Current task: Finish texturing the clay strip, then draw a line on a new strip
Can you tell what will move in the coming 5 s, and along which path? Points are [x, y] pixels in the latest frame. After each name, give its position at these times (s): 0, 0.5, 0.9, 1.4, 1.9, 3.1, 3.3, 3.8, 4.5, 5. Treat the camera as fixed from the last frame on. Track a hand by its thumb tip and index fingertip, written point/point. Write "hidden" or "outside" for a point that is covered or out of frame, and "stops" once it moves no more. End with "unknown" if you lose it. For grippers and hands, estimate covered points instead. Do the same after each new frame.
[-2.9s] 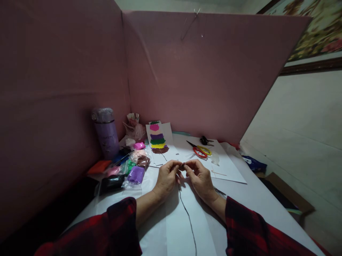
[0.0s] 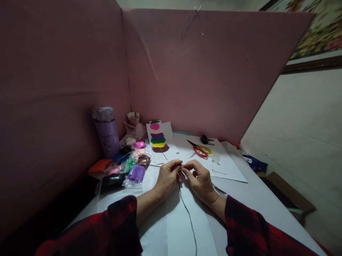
right hand: [184, 167]/[184, 169] [187, 164]/[186, 167] [185, 167]/[183, 167] [185, 167]/[185, 169] [183, 168]/[181, 167] [183, 167]/[183, 168] [184, 165]/[185, 167] [186, 164]/[186, 166] [187, 161]/[186, 163] [187, 162]/[186, 163]

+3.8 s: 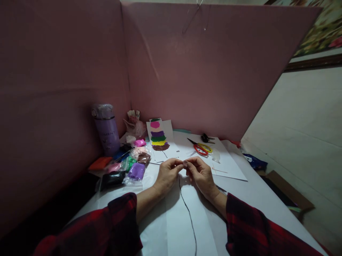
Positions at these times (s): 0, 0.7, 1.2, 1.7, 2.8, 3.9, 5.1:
left hand: [186, 164]/[186, 165] [181, 160]/[183, 161] [185, 163]/[185, 164] [182, 163]/[181, 163] [179, 159]/[178, 160] [180, 161]/[179, 162] [181, 161]/[180, 162]
right hand: [186, 162]/[186, 164] [188, 159]/[186, 161] [187, 160]/[186, 161] [192, 155]/[189, 156] stops

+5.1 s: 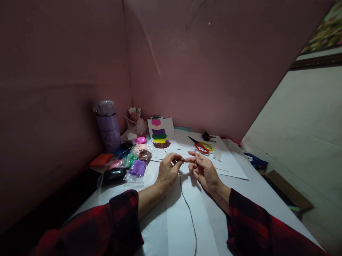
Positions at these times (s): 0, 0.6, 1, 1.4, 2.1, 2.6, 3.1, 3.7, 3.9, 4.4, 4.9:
right hand: [193, 155]/[191, 153] [192, 155]/[190, 153] [193, 155]/[191, 153] [193, 155]/[193, 156] [192, 156]/[194, 159] [187, 161]/[189, 160] [188, 160]/[189, 159] [187, 162]/[188, 160] [187, 163]/[188, 162] [187, 163]/[187, 162] [190, 159]/[191, 157]

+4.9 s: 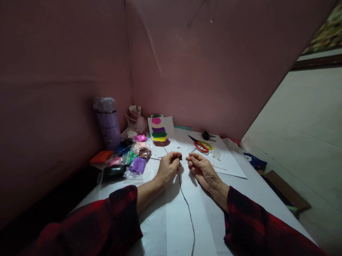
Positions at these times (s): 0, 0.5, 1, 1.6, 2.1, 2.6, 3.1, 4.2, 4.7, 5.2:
left hand: [182, 160]/[182, 157] [184, 162]/[182, 157] [184, 161]/[186, 160] [183, 163]/[185, 165] [178, 161]/[179, 163] [182, 160]/[185, 163] [182, 165]/[186, 167] [184, 160]/[182, 164] [186, 161]/[184, 164] [180, 156]/[177, 158]
right hand: [190, 157]/[191, 155] [188, 158]/[188, 157] [186, 159]/[188, 163] [184, 162]/[187, 165] [185, 163]/[183, 162] [188, 159]/[186, 161] [187, 164]/[187, 169] [188, 158]/[185, 160] [187, 159]/[185, 161] [187, 160]/[183, 159]

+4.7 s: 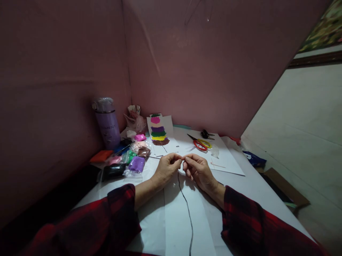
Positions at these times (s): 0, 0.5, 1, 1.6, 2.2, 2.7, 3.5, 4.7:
left hand: [184, 159]/[183, 162] [178, 154]/[176, 156] [180, 160]/[179, 156] [185, 158]/[179, 159] [180, 160]/[178, 162] [179, 160]/[178, 162] [180, 161]/[178, 163] [186, 159]/[181, 158]
right hand: [185, 157]/[183, 160] [185, 158]/[181, 157] [186, 157]/[185, 158] [185, 160]/[184, 159] [180, 162]/[184, 163] [180, 162]/[185, 163] [179, 163]/[185, 167] [186, 156]/[188, 160]

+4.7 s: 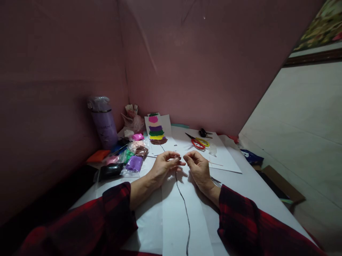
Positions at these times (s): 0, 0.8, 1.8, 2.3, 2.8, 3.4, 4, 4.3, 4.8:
right hand: [183, 154]/[186, 159] [184, 156]/[185, 159] [189, 158]/[184, 147] [186, 162]/[179, 151] [187, 160]/[186, 146] [189, 159]/[189, 151] stops

